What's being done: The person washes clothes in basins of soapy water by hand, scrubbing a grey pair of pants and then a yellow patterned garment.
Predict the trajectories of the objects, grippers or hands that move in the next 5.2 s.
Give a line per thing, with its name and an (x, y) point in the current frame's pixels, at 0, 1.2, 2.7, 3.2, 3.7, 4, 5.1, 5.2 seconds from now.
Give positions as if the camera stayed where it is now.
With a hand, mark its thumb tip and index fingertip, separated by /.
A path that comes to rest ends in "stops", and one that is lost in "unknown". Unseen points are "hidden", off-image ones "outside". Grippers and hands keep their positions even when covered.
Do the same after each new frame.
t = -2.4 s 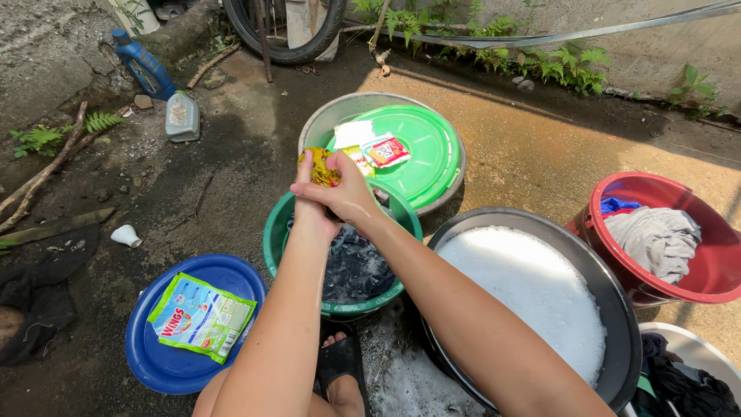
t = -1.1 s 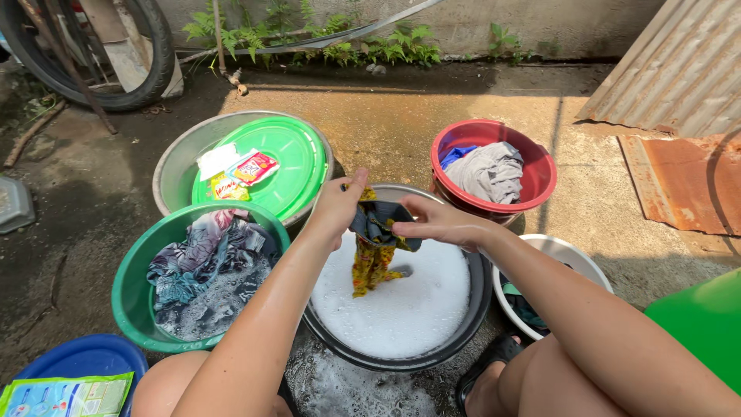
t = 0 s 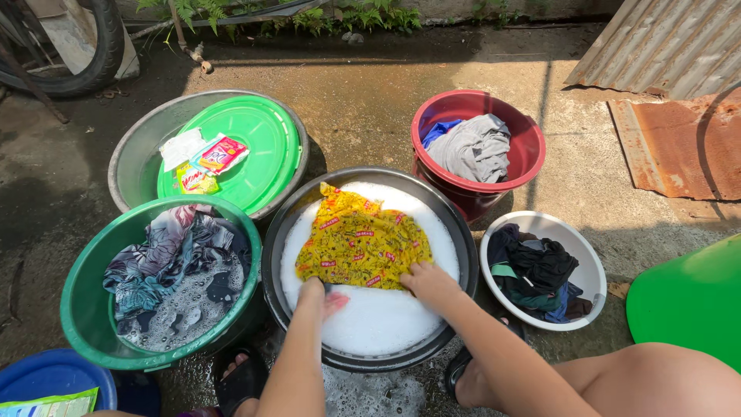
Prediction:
yellow patterned garment: (361, 243) (385, 269) (368, 249) (374, 272) (379, 281) (377, 277) (380, 190) (378, 213)
left hand: (317, 281)/(323, 282) (355, 213)/(366, 218) (339, 214)/(353, 217) (339, 220)/(356, 225) (370, 334)/(361, 326) (330, 238)/(354, 241) (371, 204)/(355, 200) (347, 226)/(334, 234)
right hand: (419, 289)/(407, 279) (337, 237)/(344, 239) (391, 219)/(369, 212) (380, 224)/(386, 236) (403, 343)/(393, 319) (406, 253)/(383, 238) (453, 183)/(440, 151) (470, 204)/(454, 166)

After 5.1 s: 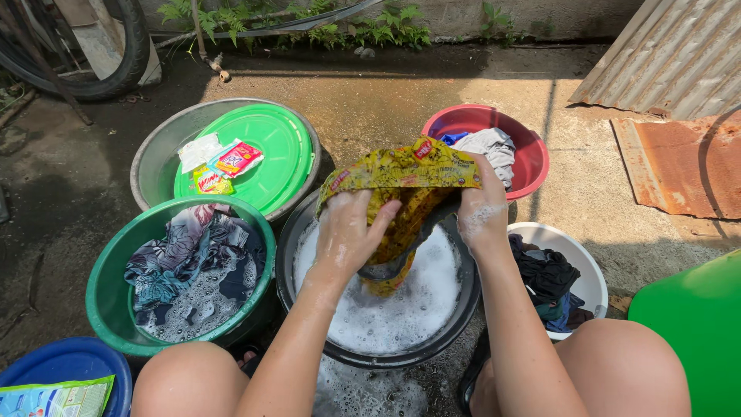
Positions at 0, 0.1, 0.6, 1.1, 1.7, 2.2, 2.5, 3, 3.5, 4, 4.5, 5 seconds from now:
yellow patterned garment: (397, 197) (393, 219) (361, 286) (352, 266) (387, 267) (361, 278) (390, 269) (360, 253) (372, 286) (368, 253) (359, 242) (384, 272)
left hand: (389, 209)/(373, 205) (363, 230)/(350, 237) (346, 328)/(339, 315) (346, 230)/(361, 227) (362, 223)/(372, 228) (380, 249)/(390, 251) (387, 233)/(389, 241) (321, 181)/(346, 185) (367, 235)/(386, 239) (367, 274)/(367, 275) (313, 195)/(329, 192) (364, 242)/(376, 245)
right hand: (466, 192)/(455, 163) (481, 214)/(467, 178) (370, 348)/(375, 330) (367, 237)/(354, 247) (389, 259)/(387, 255) (393, 234)/(398, 252) (399, 250)/(403, 254) (427, 239)/(411, 225) (353, 235)/(365, 256) (408, 278)/(405, 282) (402, 247)/(387, 233) (377, 226)/(380, 252)

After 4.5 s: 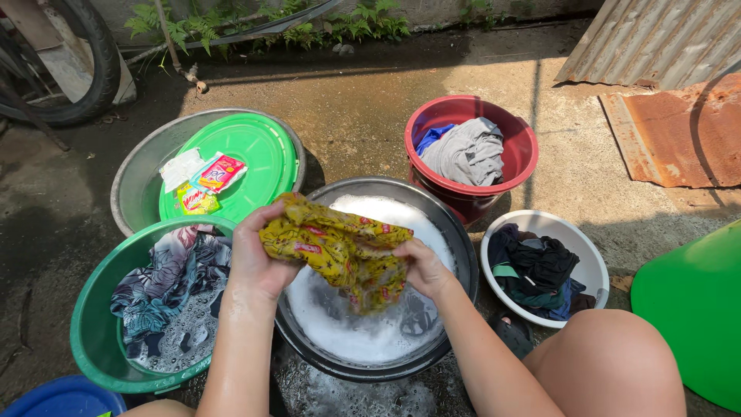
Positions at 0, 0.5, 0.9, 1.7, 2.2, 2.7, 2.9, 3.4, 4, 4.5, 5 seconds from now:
yellow patterned garment: (342, 249) (372, 277) (355, 268) (367, 285) (361, 293) (377, 282) (351, 296) (391, 295) (341, 282) (368, 270) (366, 294)
left hand: (287, 206)/(304, 201) (350, 247)/(363, 248) (310, 230)/(340, 229) (362, 252)/(379, 254) (352, 313)/(343, 312) (325, 256)/(338, 252) (357, 258)/(368, 254) (394, 254)/(393, 258) (322, 233)/(348, 239) (338, 218)/(364, 228) (346, 263)/(357, 269)
right hand: (388, 249)/(373, 236) (359, 232)/(365, 258) (405, 259)/(411, 239) (366, 229)/(371, 262) (413, 306)/(404, 289) (401, 275)/(381, 272) (352, 263)/(350, 263) (401, 250)/(396, 245) (345, 246)/(338, 245) (382, 220)/(386, 240) (399, 301)/(406, 305)

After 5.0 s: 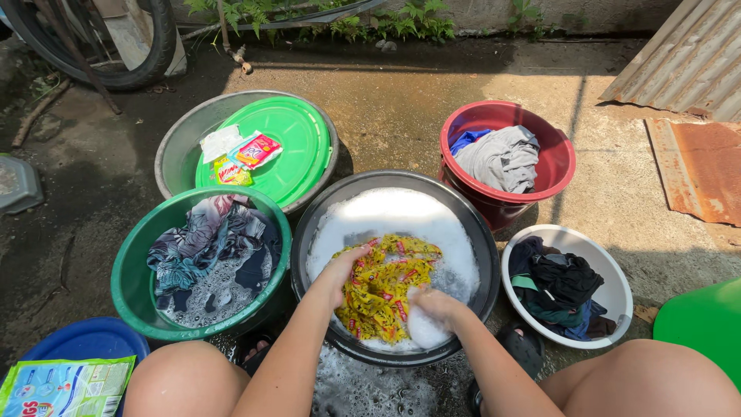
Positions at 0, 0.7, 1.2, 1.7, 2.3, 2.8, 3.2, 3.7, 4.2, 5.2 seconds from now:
yellow patterned garment: (382, 284) (360, 269) (382, 264) (369, 243) (370, 275) (369, 229) (371, 235) (382, 277) (385, 257) (386, 254)
left hand: (367, 250)/(376, 258) (344, 225)/(365, 230) (378, 221)/(386, 225) (345, 203)/(360, 202) (372, 232)/(382, 238) (342, 189)/(379, 194) (327, 184)/(353, 182) (369, 289)/(355, 296) (339, 218)/(371, 226) (364, 203)/(373, 215)
right hand: (413, 295)/(419, 300) (376, 238)/(368, 237) (388, 224)/(392, 235) (401, 269)/(392, 259) (388, 219)/(382, 245) (389, 268)/(391, 255) (427, 231)/(426, 238) (439, 301)/(432, 291) (431, 256)/(409, 247) (395, 269)/(384, 248)

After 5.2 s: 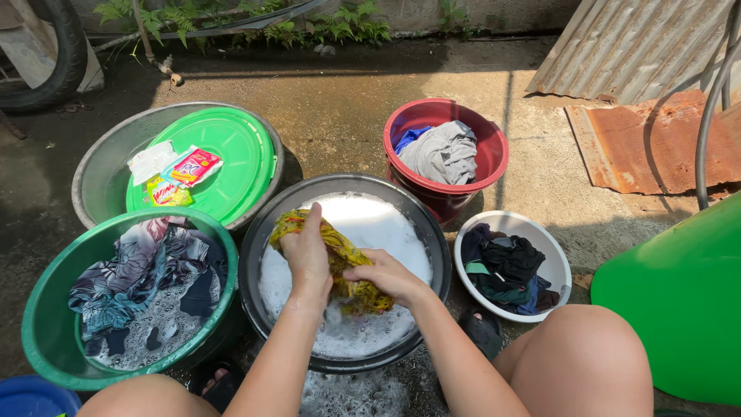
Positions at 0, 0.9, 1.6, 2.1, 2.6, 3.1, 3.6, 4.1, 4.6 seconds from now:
yellow patterned garment: (339, 261) (329, 285) (346, 250) (329, 248) (353, 235) (375, 254) (375, 252) (366, 257) (364, 253)
left hand: (312, 212)/(323, 223) (350, 221)/(335, 237) (325, 222)/(338, 227) (297, 205)/(300, 214) (340, 239)/(312, 232) (364, 230)/(350, 231) (375, 232)/(378, 245) (368, 232)/(369, 238) (341, 217)/(336, 217)
right hand: (349, 274)/(338, 255) (369, 225)/(358, 204) (312, 216)/(321, 239) (392, 189)/(379, 209) (372, 162)/(361, 195) (367, 188)/(360, 205) (372, 211)/(358, 192) (369, 214)/(358, 198) (366, 232)/(353, 207)

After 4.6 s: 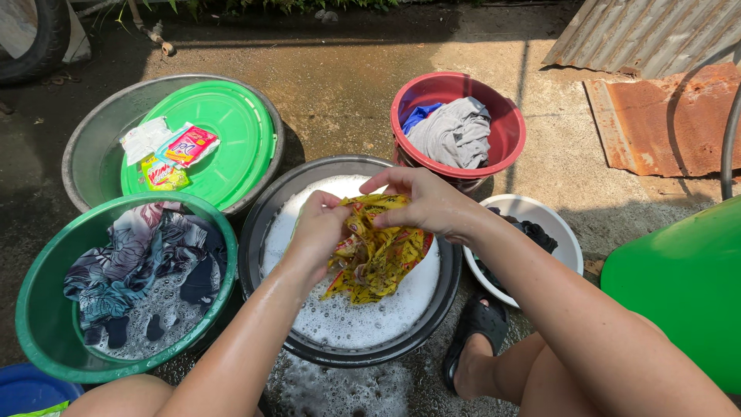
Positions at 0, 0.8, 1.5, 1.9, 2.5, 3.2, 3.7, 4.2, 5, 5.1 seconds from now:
yellow patterned garment: (376, 246) (350, 223) (354, 192) (357, 246) (366, 260) (332, 253) (362, 285) (339, 242) (335, 236) (330, 221)
left hand: (351, 205)/(346, 204) (264, 199)/(275, 188) (255, 152)/(264, 153) (307, 256)/(315, 244) (343, 236)/(346, 244) (361, 239)/(372, 247) (373, 235)/(380, 249) (282, 203)/(313, 205) (285, 192)/(324, 191) (283, 184)/(325, 181)
right hand: (379, 225)/(365, 196) (423, 202)/(426, 194) (473, 146)/(460, 145) (422, 256)/(405, 255) (390, 281)/(376, 275) (348, 230)/(354, 250) (366, 194)/(374, 225) (371, 225)/(356, 200) (355, 242)/(367, 236) (343, 272)/(352, 260)

